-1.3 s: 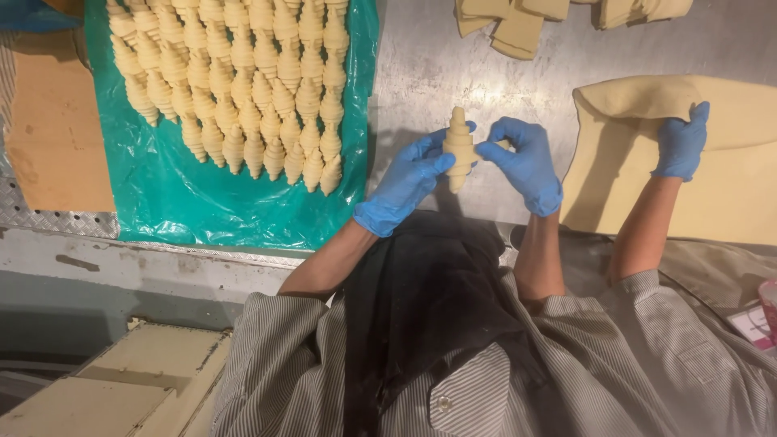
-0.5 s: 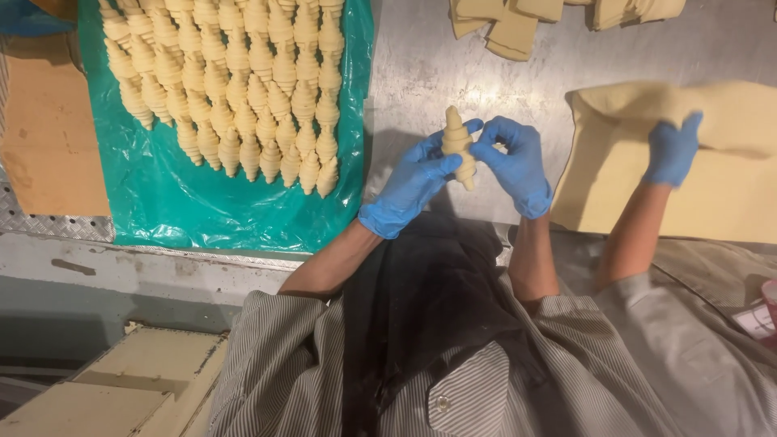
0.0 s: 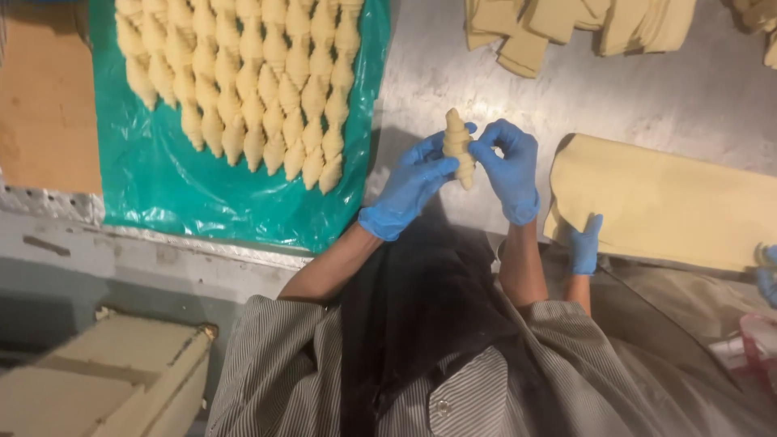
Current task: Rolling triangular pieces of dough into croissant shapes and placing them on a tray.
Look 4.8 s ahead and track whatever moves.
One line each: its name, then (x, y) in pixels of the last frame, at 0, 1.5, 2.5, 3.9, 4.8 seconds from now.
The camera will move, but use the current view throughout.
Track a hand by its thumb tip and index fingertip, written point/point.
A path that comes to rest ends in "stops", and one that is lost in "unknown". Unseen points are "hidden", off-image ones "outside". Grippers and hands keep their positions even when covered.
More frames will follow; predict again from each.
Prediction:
rolled dough croissant: (458, 147) (36, 88) (103, 117) stops
croissant dough piece: hidden hidden (486, 40) (383, 197) (377, 187)
left hand: (451, 164)/(460, 136) (42, 107)/outside (475, 121)/(475, 70) (370, 207)/(394, 200) (360, 237)/(370, 232)
right hand: (471, 148)/(478, 151) (383, 128)/(387, 130) (488, 31)/(492, 10) (411, 176)/(383, 185) (377, 162)/(368, 159)

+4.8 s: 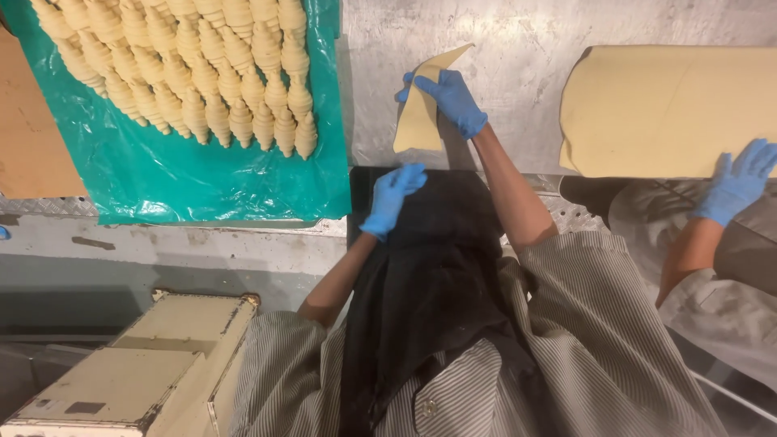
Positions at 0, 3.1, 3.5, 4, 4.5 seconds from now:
croissant dough piece: (419, 112) (420, 84) (428, 85) (427, 100) (423, 105)
left hand: (409, 170)/(417, 163) (435, 157)/(396, 113) (441, 166)/(412, 119) (449, 190)/(427, 141) (438, 191)/(424, 137)

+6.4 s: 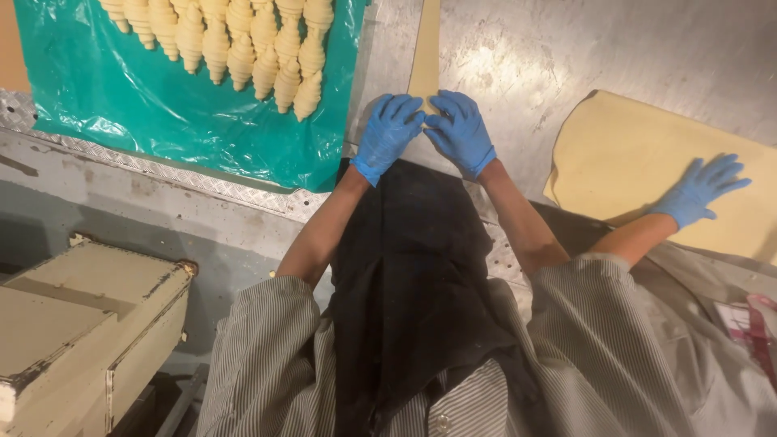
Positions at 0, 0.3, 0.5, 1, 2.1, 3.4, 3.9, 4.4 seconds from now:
croissant dough piece: (424, 97) (422, 98) (422, 98) (420, 89) (416, 82) (527, 159) (555, 176) (567, 182)
left hand: (416, 128)/(423, 114) (415, 125)/(421, 109) (414, 129)/(420, 108) (412, 120)/(416, 100) (409, 103)/(424, 67) (527, 181)/(542, 152) (558, 192)/(571, 166) (568, 195)/(579, 169)
right hand: (425, 131)/(428, 116) (422, 131)/(427, 116) (423, 129)/(426, 115) (419, 123)/(420, 105) (420, 106)/(426, 80) (535, 182)/(545, 174) (569, 190)/(579, 184) (581, 196)/(590, 187)

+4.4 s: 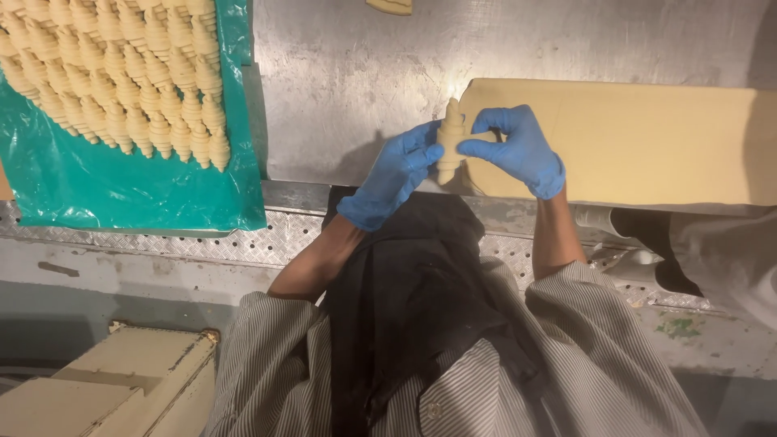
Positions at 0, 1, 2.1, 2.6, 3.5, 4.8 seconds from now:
croissant dough piece: (450, 142) (450, 142) (448, 137) (444, 132) hidden (88, 113)
left hand: (440, 148)/(453, 127) (446, 151)/(459, 130) (440, 146)/(456, 121) (440, 145)/(451, 116) (100, 146)/(90, 145) (151, 102)/(103, 96)
right hand: (460, 148)/(469, 140) (460, 147)/(470, 142) (463, 139)/(470, 140) (465, 129)/(468, 136) (368, 65)/(353, 51) outside

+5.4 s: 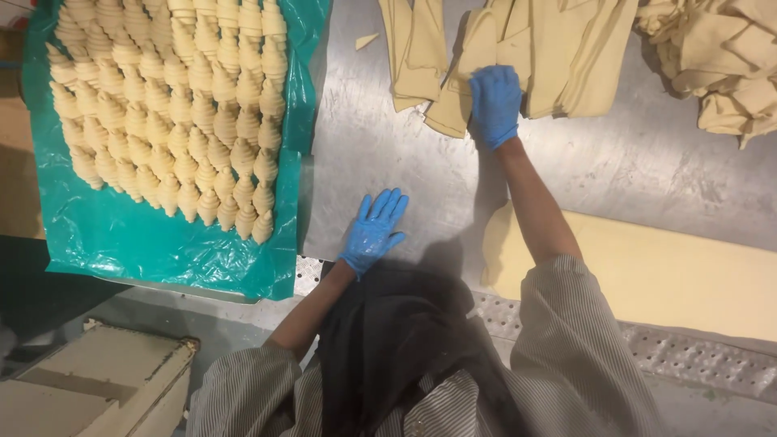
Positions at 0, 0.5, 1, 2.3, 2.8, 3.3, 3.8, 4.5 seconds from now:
croissant dough piece: (461, 91) (445, 104) (382, 194) (371, 165) (370, 160) (363, 176) (358, 179) (359, 185)
left hand: (402, 234)/(402, 196) (387, 171)/(411, 161) (373, 210)/(383, 198) (402, 243)/(386, 202) (404, 243)/(390, 202) (384, 239)/(360, 199) (371, 242)/(339, 202) (373, 266)/(359, 223)
right hand: (476, 79)/(477, 71) (458, 129)/(460, 125) (395, 173)/(372, 179) (357, 98)/(346, 106) unknown

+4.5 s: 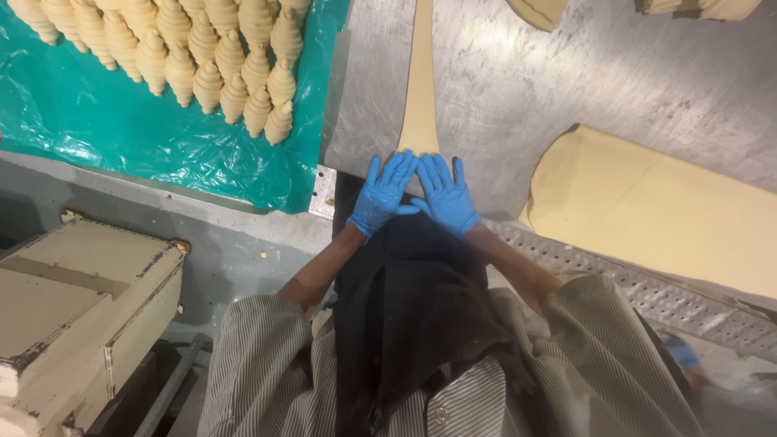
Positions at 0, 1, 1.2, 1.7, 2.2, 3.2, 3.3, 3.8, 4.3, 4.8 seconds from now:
croissant dough piece: (420, 112) (419, 107) (419, 104) (421, 117) (422, 118) (420, 106) (422, 106) (420, 98) (426, 90) (465, 144)
left hand: (417, 207)/(413, 158) (423, 206)/(413, 146) (425, 200)/(413, 138) (411, 155)/(418, 143) (407, 149)/(416, 138) (411, 129)/(416, 110) (411, 128)/(417, 109) (412, 127)/(418, 100) (424, 104)/(427, 70) (458, 158)/(468, 128)
right hand: (413, 200)/(419, 162) (410, 188)/(415, 148) (413, 179)/(416, 139) (424, 153)/(419, 145) (420, 151)/(419, 135) (416, 133)/(418, 116) (416, 130)/(423, 111) (421, 123)/(421, 104) (436, 106)/(461, 57) (471, 167)/(485, 160)

